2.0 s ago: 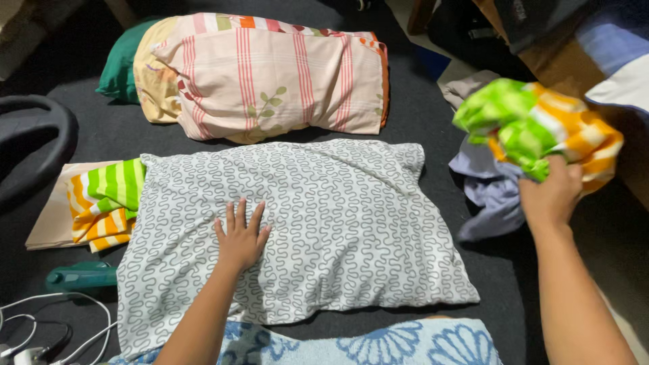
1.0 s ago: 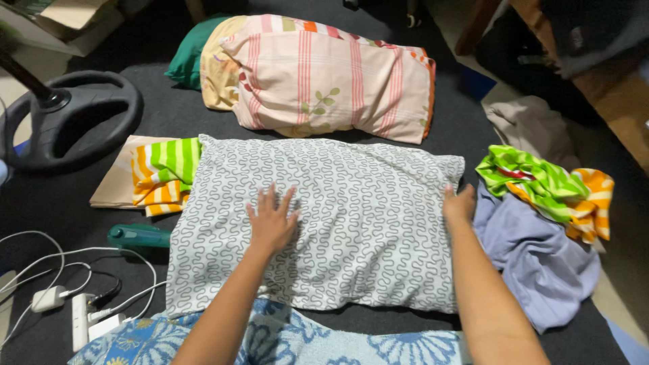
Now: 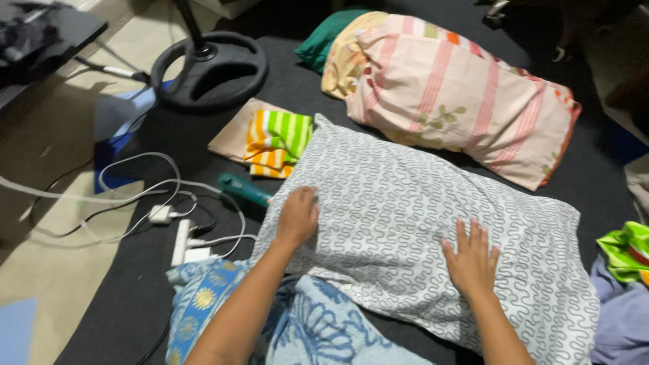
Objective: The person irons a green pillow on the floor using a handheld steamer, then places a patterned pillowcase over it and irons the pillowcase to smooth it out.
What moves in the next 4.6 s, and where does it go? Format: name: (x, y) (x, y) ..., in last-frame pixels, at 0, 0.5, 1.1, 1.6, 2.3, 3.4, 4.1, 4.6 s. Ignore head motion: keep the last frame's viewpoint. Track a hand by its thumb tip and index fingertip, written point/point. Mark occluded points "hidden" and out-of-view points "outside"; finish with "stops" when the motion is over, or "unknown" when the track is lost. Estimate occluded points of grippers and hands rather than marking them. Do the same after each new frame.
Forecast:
dark green handheld steamer: (241, 190) (240, 187) (234, 118) (356, 211) (317, 223) (276, 225) (264, 237) (268, 234)
left hand: (314, 202)/(313, 187) (266, 183)/(265, 191) (273, 162)/(257, 153) (329, 234)/(332, 219) (299, 218)/(274, 210) (261, 226)/(263, 229) (251, 224)/(253, 231) (250, 223)/(253, 230)
right hand: (444, 243)/(461, 221) (444, 252)/(458, 232) (389, 208)/(397, 200) (353, 222)/(346, 223) (310, 235)/(313, 234) (280, 237)/(285, 238) (272, 256)/(280, 253) (276, 254)/(287, 252)

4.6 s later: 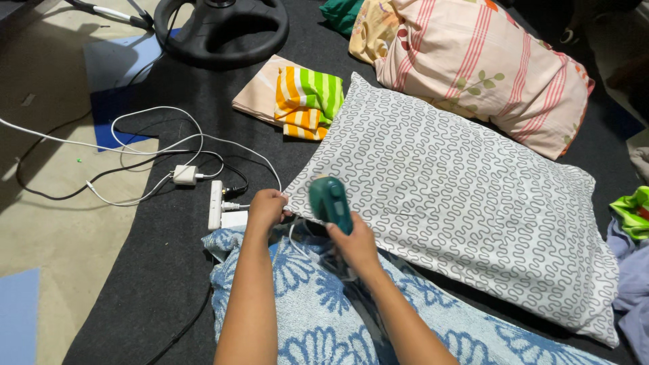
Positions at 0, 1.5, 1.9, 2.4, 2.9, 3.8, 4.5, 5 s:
dark green handheld steamer: (332, 203) (328, 205) (362, 197) (348, 188) (324, 193) (367, 192) (342, 199) (356, 190)
right hand: (329, 225)/(336, 224) (324, 228)/(333, 220) (352, 213)/(361, 215) (337, 207)/(348, 206) (318, 214)/(331, 210) (355, 207)/(364, 210) (333, 216)/(343, 220) (344, 204)/(353, 209)

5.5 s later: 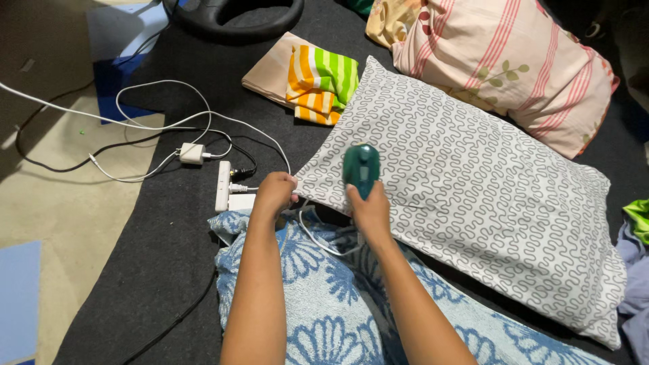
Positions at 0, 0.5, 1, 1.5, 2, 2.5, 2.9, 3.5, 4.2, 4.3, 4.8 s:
dark green handheld steamer: (362, 170) (358, 152) (379, 160) (407, 159) (353, 140) (352, 137) (392, 152) (365, 166) (378, 161) (379, 156) (388, 163)
left hand: (296, 180)/(299, 185) (295, 183)/(297, 189) (343, 155)/(339, 129) (362, 175)/(361, 146) (315, 148)/(314, 153) (315, 150)/(312, 153) (339, 156)/(333, 157) (325, 155)/(322, 167) (316, 156)/(313, 164) stops
right hand: (350, 184)/(363, 188) (348, 168)/(363, 172) (370, 175)/(379, 180) (395, 169)/(398, 175) (348, 154)/(357, 161) (349, 149)/(357, 155) (384, 163)/(389, 171) (360, 182)/(366, 184) (372, 173)/(378, 181) (372, 168)/(377, 173) (378, 175)/(381, 181)

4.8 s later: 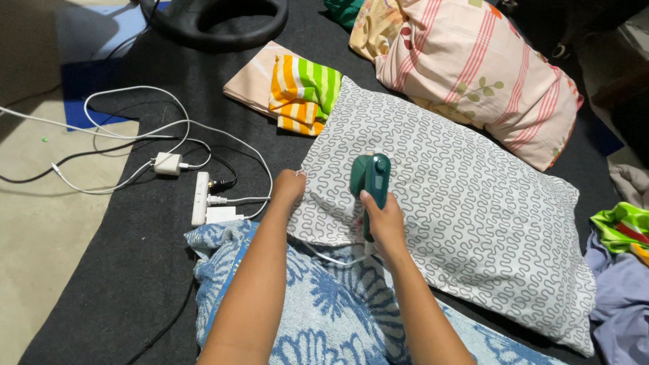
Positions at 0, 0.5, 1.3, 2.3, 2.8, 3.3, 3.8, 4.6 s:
white pillow with grey squiggle pattern: (444, 208) (444, 208) (444, 208) (439, 210) (532, 155) (461, 139) (464, 137) (462, 149)
dark green handheld steamer: (373, 182) (382, 178) (279, 143) (291, 156) stops
left hand: (304, 173)/(299, 178) (362, 201)/(359, 216) (287, 163)/(286, 172) (383, 206)/(380, 214) (456, 93)/(446, 71) (388, 172)/(356, 143) (390, 186)/(364, 162) (350, 241)/(347, 219)
right hand: (364, 195)/(366, 200) (382, 187)/(375, 188) (470, 263)/(463, 252) (470, 186)/(488, 174) outside (503, 232)/(534, 232) (483, 245)/(486, 231) (501, 286)/(501, 287)

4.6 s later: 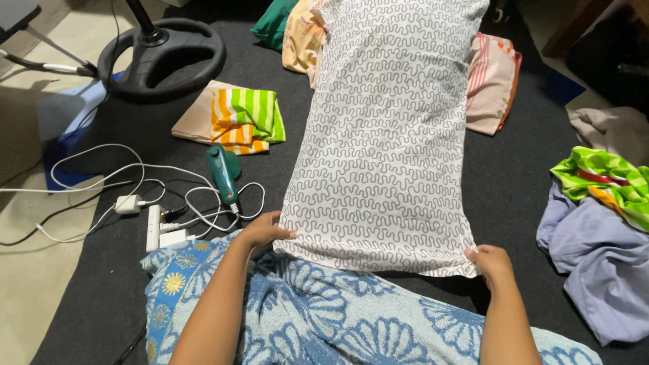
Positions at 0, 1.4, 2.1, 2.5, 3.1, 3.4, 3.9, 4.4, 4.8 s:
dark green handheld steamer: (223, 172) (346, 192) (389, 210) (362, 232) (361, 228) (369, 227) (359, 218) (315, 221) (327, 226)
left hand: (293, 236)/(294, 217) (334, 239)/(323, 215) (292, 215)/(276, 204) (298, 236)/(299, 232) (318, 256)/(314, 252) (297, 237)/(292, 231) (273, 251)/(275, 247) (279, 241)/(275, 239) (282, 241)/(283, 234)
right hand: (465, 253)/(467, 253) (347, 229)/(339, 225) (367, 233)/(376, 227) (346, 253)/(355, 247) (351, 251)/(357, 245) (356, 247)/(364, 243) (349, 240)/(359, 234) (310, 246)/(327, 229) (323, 250)/(340, 232)

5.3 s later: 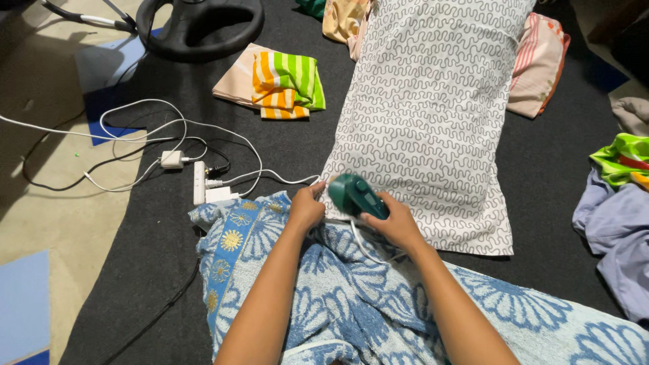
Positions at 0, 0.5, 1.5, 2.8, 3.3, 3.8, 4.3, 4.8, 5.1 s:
dark green handheld steamer: (356, 196) (376, 202) (491, 219) (461, 222) (479, 235) (458, 218) (479, 225) (450, 203) (462, 216)
left hand: (318, 206)/(323, 181) (317, 206)/(320, 182) (428, 227)/(434, 215) (404, 226)/(411, 209) (412, 221)/(408, 210) (410, 220)/(421, 196) (406, 200)/(403, 189) (395, 208)/(401, 190) (392, 201)/(398, 189)
right hand: (366, 217)/(376, 199) (381, 222)/(395, 202) (484, 215)/(479, 218) (460, 218)/(461, 221) (471, 226)/(472, 234) (447, 217)/(449, 217) (474, 217)/(474, 220) (440, 202)/(445, 202) (450, 211)/(454, 214)

